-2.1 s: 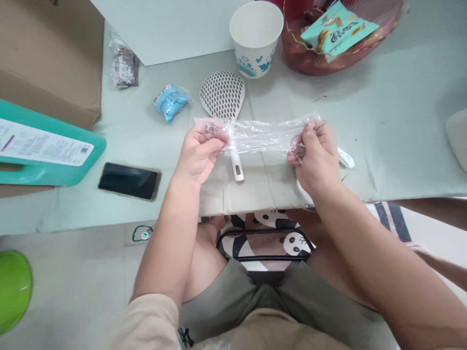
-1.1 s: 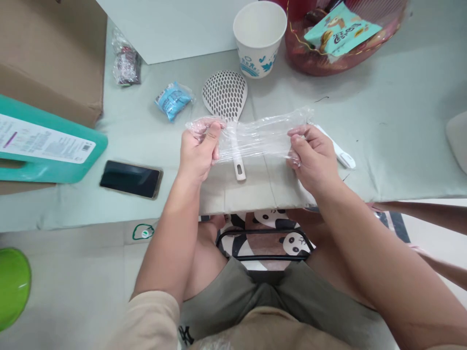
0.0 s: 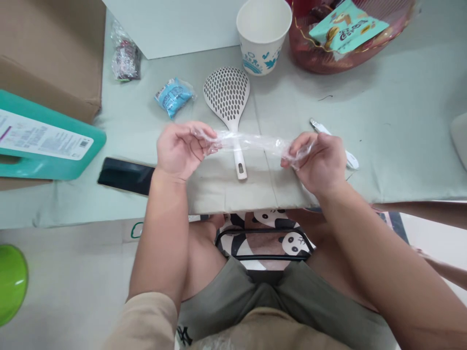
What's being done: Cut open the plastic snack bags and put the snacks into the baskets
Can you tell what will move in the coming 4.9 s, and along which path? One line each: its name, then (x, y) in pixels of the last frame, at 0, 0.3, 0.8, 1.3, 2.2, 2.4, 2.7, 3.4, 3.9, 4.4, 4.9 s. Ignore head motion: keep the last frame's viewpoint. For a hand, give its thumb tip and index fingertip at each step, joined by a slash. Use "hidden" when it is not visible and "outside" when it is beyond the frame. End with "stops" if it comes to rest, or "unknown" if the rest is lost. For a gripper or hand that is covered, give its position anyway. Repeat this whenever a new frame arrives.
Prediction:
clear plastic wrap strip: (252, 144) (244, 144) (233, 145) (244, 154) (242, 164) (239, 158) (254, 166) (276, 156) (265, 146) (277, 156) (269, 161)
left hand: (195, 107)/(206, 135) (219, 137)/(208, 128) (199, 122)/(185, 116) (231, 130)/(216, 123) unknown
right hand: (314, 127)/(295, 155) (272, 150)/(274, 155) (270, 159)/(268, 161) (285, 151)/(282, 147) (243, 218)/(239, 214) (240, 212)/(233, 216) (251, 208)/(243, 216) (301, 130)/(276, 129) (276, 159)/(273, 183) (274, 181)/(268, 181) (267, 183)/(266, 189)

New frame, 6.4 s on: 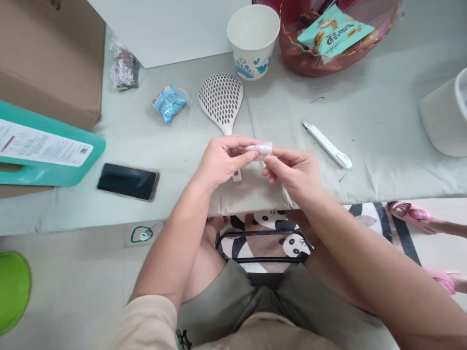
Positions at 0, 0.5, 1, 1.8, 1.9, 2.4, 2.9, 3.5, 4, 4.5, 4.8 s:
clear plastic wrap strip: (260, 150) (256, 151) (247, 143) hidden hidden hidden hidden hidden hidden hidden hidden
blue snack packet: (170, 103) (170, 103) (170, 103) (170, 103) (170, 103) (173, 103) (186, 117) (256, 120) (276, 134) stops
clear plastic snack wrapping: (184, 98) (184, 98) (184, 98) (184, 98) (184, 98) (182, 101) (193, 114) (258, 113) (275, 126) stops
white utility knife: (328, 145) (328, 145) (328, 145) (328, 145) (328, 145) (328, 145) (328, 145) (320, 141) (320, 136) (295, 154) (292, 161)
left hand: (260, 155)/(261, 146) (261, 160)/(257, 150) (251, 146)/(242, 142) (187, 53)/(180, 71) unknown
right hand: (261, 157)/(259, 157) (257, 155)/(257, 151) (264, 145)/(259, 140) (250, 146)/(247, 139) (245, 151)/(243, 145) (228, 155)/(227, 148) (232, 160)/(235, 150) (311, 145)/(311, 130) (321, 145)/(320, 140) (290, 153)/(289, 160) (283, 155)/(279, 170)

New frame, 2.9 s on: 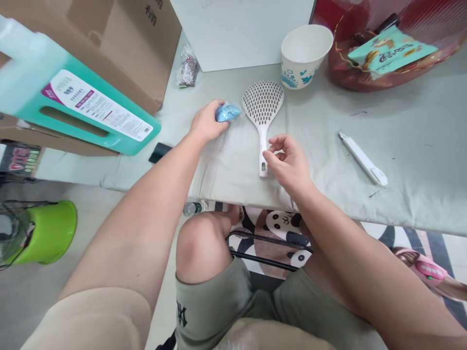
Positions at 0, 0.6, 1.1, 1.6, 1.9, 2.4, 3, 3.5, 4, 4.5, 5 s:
blue snack packet: (228, 113) (295, 121) (313, 136) (312, 137) (310, 138) (298, 131) (288, 122) (287, 132) (307, 152) (312, 151) (295, 137)
clear plastic snack wrapping: (234, 111) (299, 115) (314, 128) (315, 129) (313, 130) (302, 123) (291, 120) (290, 123) (312, 143) (316, 144) (297, 162)
white utility knife: (363, 159) (355, 150) (355, 147) (326, 157) (322, 162) (311, 167) (299, 172) (350, 148) (363, 160) stops
left hand: (228, 126)/(227, 104) (303, 124)/(300, 116) (325, 136)/(308, 117) (319, 134)/(310, 123) (314, 136)/(307, 125) (304, 123)/(291, 114) (289, 112)/(277, 105) (282, 128)/(283, 114) (313, 137)/(310, 138) (311, 138)/(309, 140) (286, 122)/(284, 128)
right hand: (264, 152)/(268, 145) (345, 152)/(348, 137) (355, 154)/(355, 149) (322, 153)/(320, 161) (315, 153)/(308, 169) (300, 160)/(299, 176) (286, 170)/(288, 183) (345, 156)/(342, 150) (310, 159)/(317, 160) (324, 154)/(321, 152) (303, 176)/(301, 180)

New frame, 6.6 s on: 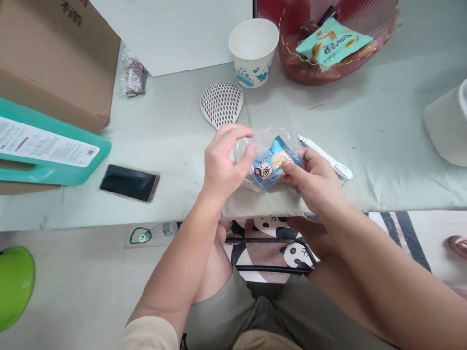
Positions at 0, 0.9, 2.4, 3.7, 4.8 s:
blue snack packet: (274, 163) (273, 163) (276, 169) (267, 179) outside
clear plastic snack wrapping: (263, 149) (257, 150) (263, 154) (241, 175) (277, 153)
left hand: (250, 144)/(252, 134) (226, 144)/(220, 139) (249, 189)/(248, 196) (226, 149)/(226, 143) (230, 141)/(230, 142)
right hand: (280, 161)/(288, 162) (284, 159)/(291, 160) (308, 169)/(300, 162) (276, 187)/(260, 168) (341, 34)/outside

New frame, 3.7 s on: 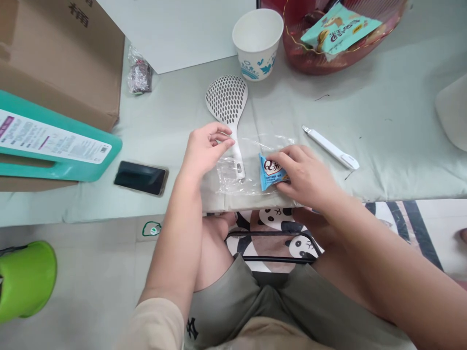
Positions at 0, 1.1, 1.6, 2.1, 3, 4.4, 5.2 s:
blue snack packet: (272, 170) outside outside stops
clear plastic snack wrapping: (247, 167) (282, 144) (265, 137) (259, 144) (281, 129) (268, 138) (274, 144)
left hand: (231, 142)/(231, 136) (235, 133)/(235, 135) (236, 130)/(231, 135) (243, 115)/(243, 130) (259, 133)/(254, 133) (238, 118)/(246, 122) (232, 133)/(234, 128)
right hand: (281, 177)/(265, 159) (347, 18)/outside (285, 154)/(286, 133) (275, 151)/(280, 126) (312, 132)/(320, 117) (288, 147)/(288, 139) (308, 131)/(308, 128)

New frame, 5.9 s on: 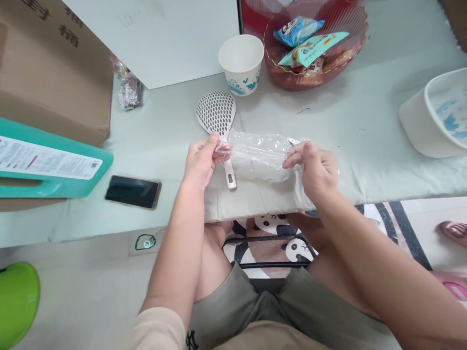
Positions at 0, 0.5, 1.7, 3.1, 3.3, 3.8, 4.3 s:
clear plastic snack wrapping: (260, 157) (261, 158) (261, 145) (264, 147) (263, 148) (266, 143) (261, 146)
left hand: (220, 126)/(225, 147) (231, 157)/(230, 138) (239, 146)/(226, 126) (244, 154)/(239, 138) (237, 152)/(236, 141) (231, 150)/(232, 142) (227, 145)/(224, 142)
right hand: (307, 137)/(286, 168) (311, 137)/(286, 163) (287, 146)/(296, 137) (278, 151)/(287, 147) (279, 149)/(287, 148) (288, 141)/(284, 142) (291, 141)/(295, 144)

